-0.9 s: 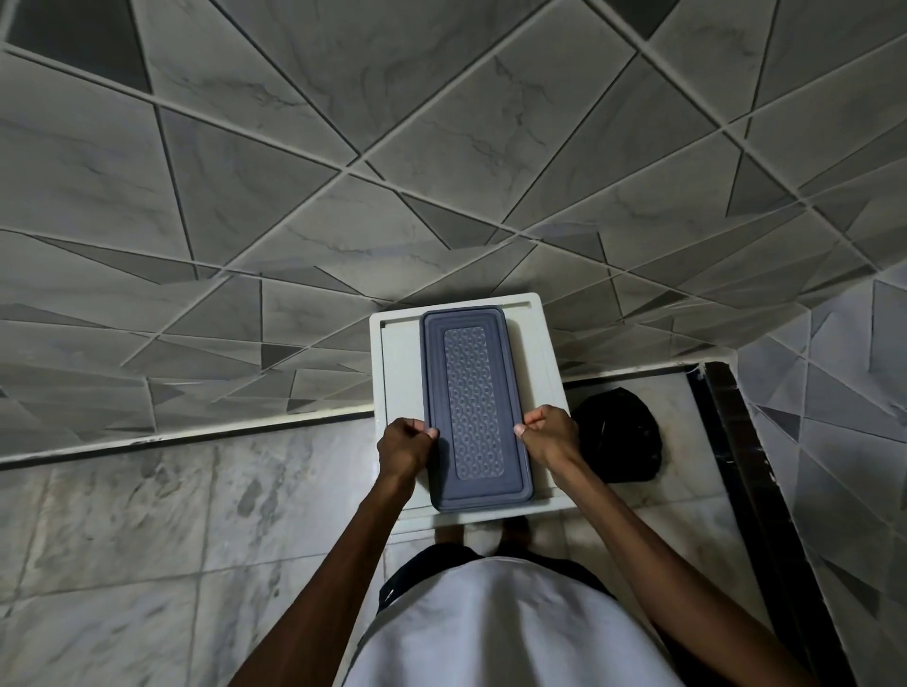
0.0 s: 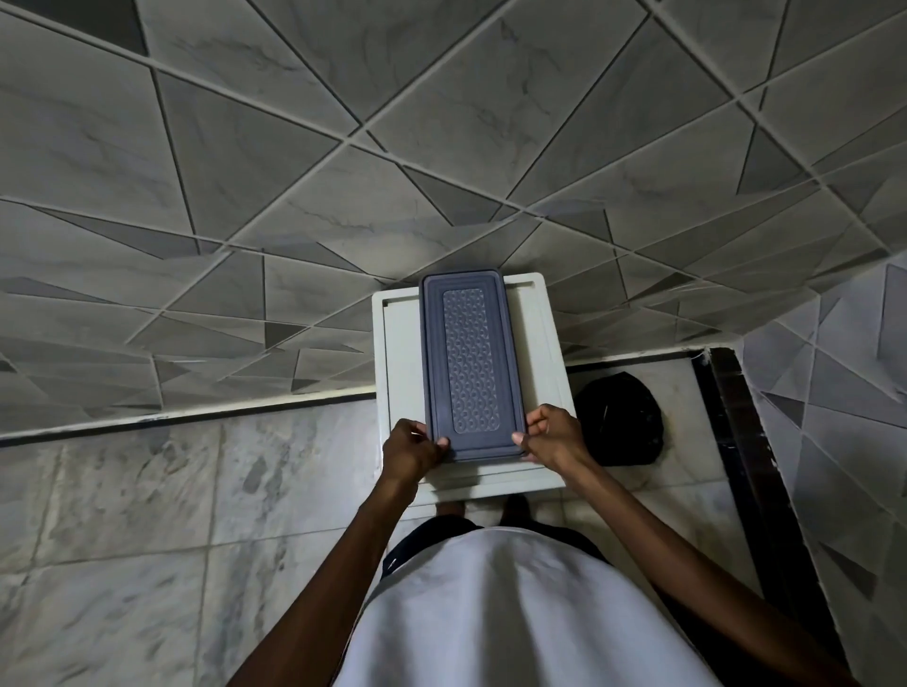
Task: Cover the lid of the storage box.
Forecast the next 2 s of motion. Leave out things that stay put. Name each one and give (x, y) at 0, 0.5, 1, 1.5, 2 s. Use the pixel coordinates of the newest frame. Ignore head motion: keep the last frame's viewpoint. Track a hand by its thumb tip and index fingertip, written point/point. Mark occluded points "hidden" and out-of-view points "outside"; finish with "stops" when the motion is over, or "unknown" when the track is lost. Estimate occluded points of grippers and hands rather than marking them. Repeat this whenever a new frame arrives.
left hand: (444, 446)/(427, 437) (436, 412)/(430, 419) (464, 429)/(429, 422) (479, 457)/(436, 422) (447, 464)/(431, 444)
right hand: (515, 438)/(526, 427) (514, 398)/(528, 408) (499, 426)/(522, 416) (482, 456)/(517, 420) (515, 445)/(524, 429)

